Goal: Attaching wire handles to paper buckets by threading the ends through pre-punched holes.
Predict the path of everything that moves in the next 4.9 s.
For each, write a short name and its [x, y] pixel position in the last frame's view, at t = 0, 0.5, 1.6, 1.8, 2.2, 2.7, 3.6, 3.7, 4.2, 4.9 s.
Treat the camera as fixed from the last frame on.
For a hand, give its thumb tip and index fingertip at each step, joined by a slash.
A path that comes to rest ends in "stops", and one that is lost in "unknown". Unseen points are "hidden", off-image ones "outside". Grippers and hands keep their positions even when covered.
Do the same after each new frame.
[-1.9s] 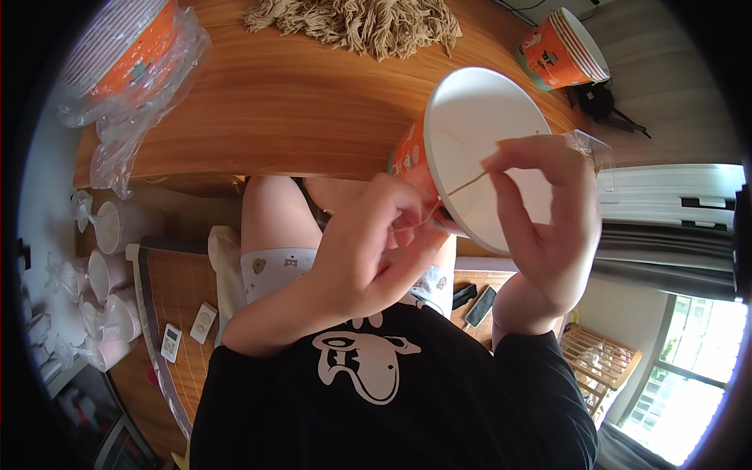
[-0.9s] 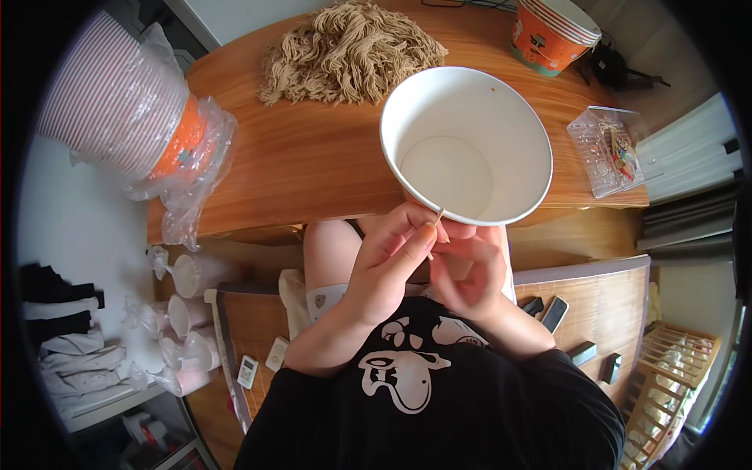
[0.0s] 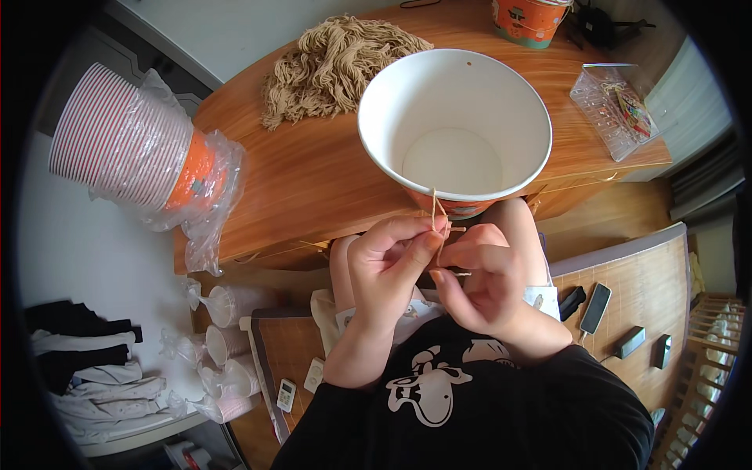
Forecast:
tan string handle: [441, 229] [441, 221] [427, 215] [428, 215] [425, 221] [425, 221] [427, 231] [428, 231] [424, 220] [436, 224]
left hand: [433, 237]/[434, 225] [431, 237]/[433, 223] [419, 228]/[407, 220] [422, 228]/[412, 219] [419, 235]/[410, 225] [418, 220]/[404, 208] [421, 229]/[415, 224] [420, 229]/[416, 225] [418, 223]/[413, 220] [420, 221]/[415, 215]
right hand: [434, 268]/[454, 253] [446, 245]/[478, 234] [441, 232]/[443, 223] [441, 235]/[447, 235] [445, 230]/[425, 202] [441, 223]/[423, 215] [444, 228]/[439, 209] [444, 231]/[441, 210] [446, 223]/[439, 203] [448, 219]/[455, 193]

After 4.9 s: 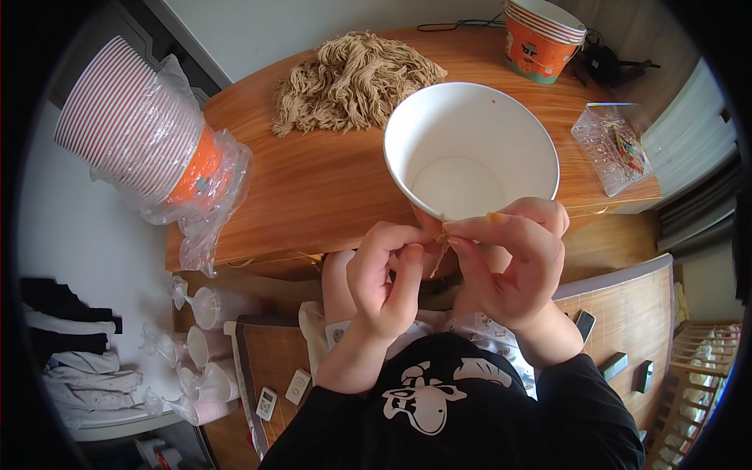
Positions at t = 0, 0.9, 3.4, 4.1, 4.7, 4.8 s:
tan string handle: [442, 247] [448, 258] [465, 150] [472, 175] [469, 168] [468, 170]
left hand: [424, 243]/[420, 237] [441, 223]/[448, 210] [450, 322]/[451, 309] [388, 242]/[409, 265] [440, 270]/[433, 261] [438, 268]/[430, 253]
right hand: [453, 243]/[466, 220] [455, 288]/[493, 271] [465, 250]/[461, 211] [462, 302]/[450, 278] [450, 268]/[444, 250] [453, 265]/[448, 250]

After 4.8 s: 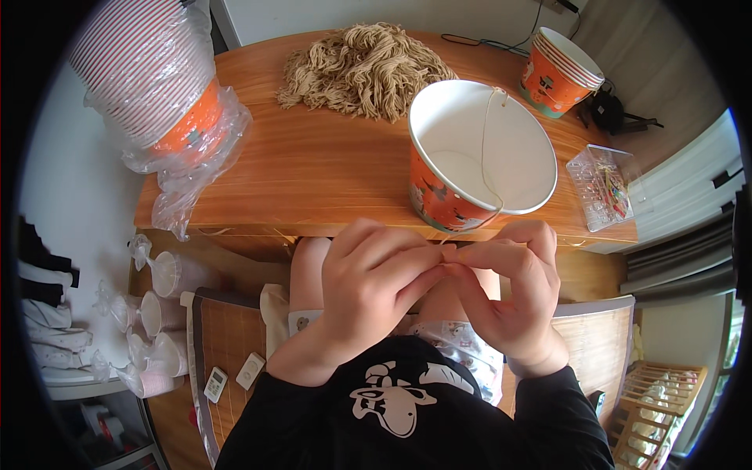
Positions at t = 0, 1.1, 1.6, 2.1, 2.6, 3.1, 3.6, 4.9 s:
tan string handle: [485, 179] [489, 189] [486, 204] [485, 223] [483, 223] [477, 167] [487, 187] [495, 183]
left hand: [434, 268]/[432, 252] [432, 212]/[430, 209] [445, 208]/[437, 207] [454, 215]/[435, 200] [451, 207]/[436, 197] [437, 204]/[458, 204] [437, 219]/[446, 217] [445, 234]/[444, 217]
right hand: [453, 267]/[459, 250] [520, 188]/[525, 148] [492, 174]/[456, 131] [491, 181]/[469, 118] [481, 176]/[448, 123] [454, 238]/[448, 190] [465, 256]/[467, 239] [473, 239]/[488, 213]

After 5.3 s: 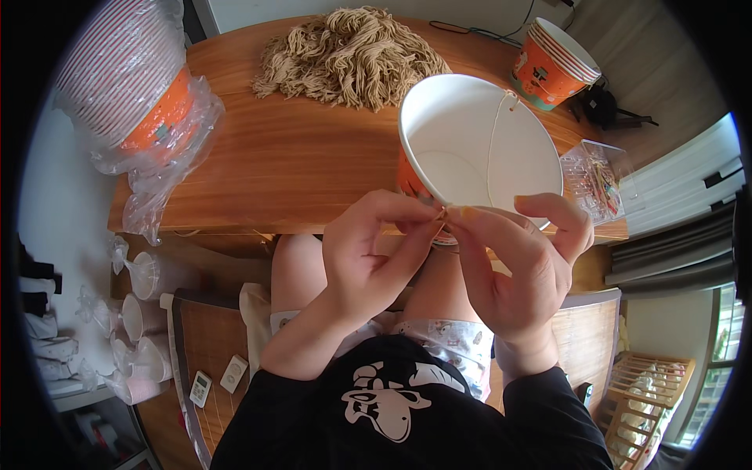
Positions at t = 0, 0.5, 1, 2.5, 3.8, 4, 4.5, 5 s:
tan string handle: [489, 176] [480, 177] [482, 170] [480, 182] [472, 184] [469, 187] [469, 203] [468, 204]
left hand: [427, 226]/[424, 209] [430, 225]/[422, 210] [426, 230]/[423, 213] [425, 233]/[435, 216] [428, 242]/[432, 227] [427, 233]/[438, 207] [450, 237]/[458, 222] [452, 237]/[456, 224]
right hand: [454, 240]/[460, 211] [460, 227]/[468, 202] [457, 222]/[457, 199] [456, 237]/[470, 208] [457, 237]/[485, 209] [451, 255]/[472, 225] [450, 299]/[486, 313] [453, 302]/[474, 280]

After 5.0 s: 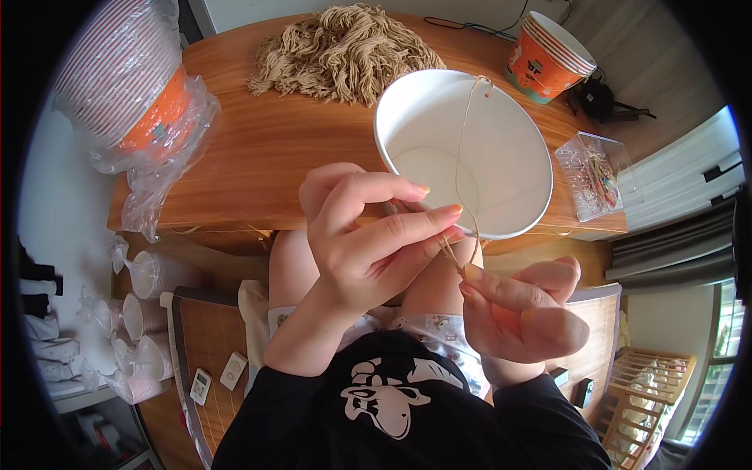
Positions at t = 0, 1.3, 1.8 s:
tan string handle: [459, 194] [472, 192] [476, 193]
left hand: [444, 228]/[447, 214] [445, 253]/[447, 246] [441, 250]/[445, 250]
right hand: [446, 294]/[466, 271] [477, 264]/[487, 270] [476, 283]/[493, 282]

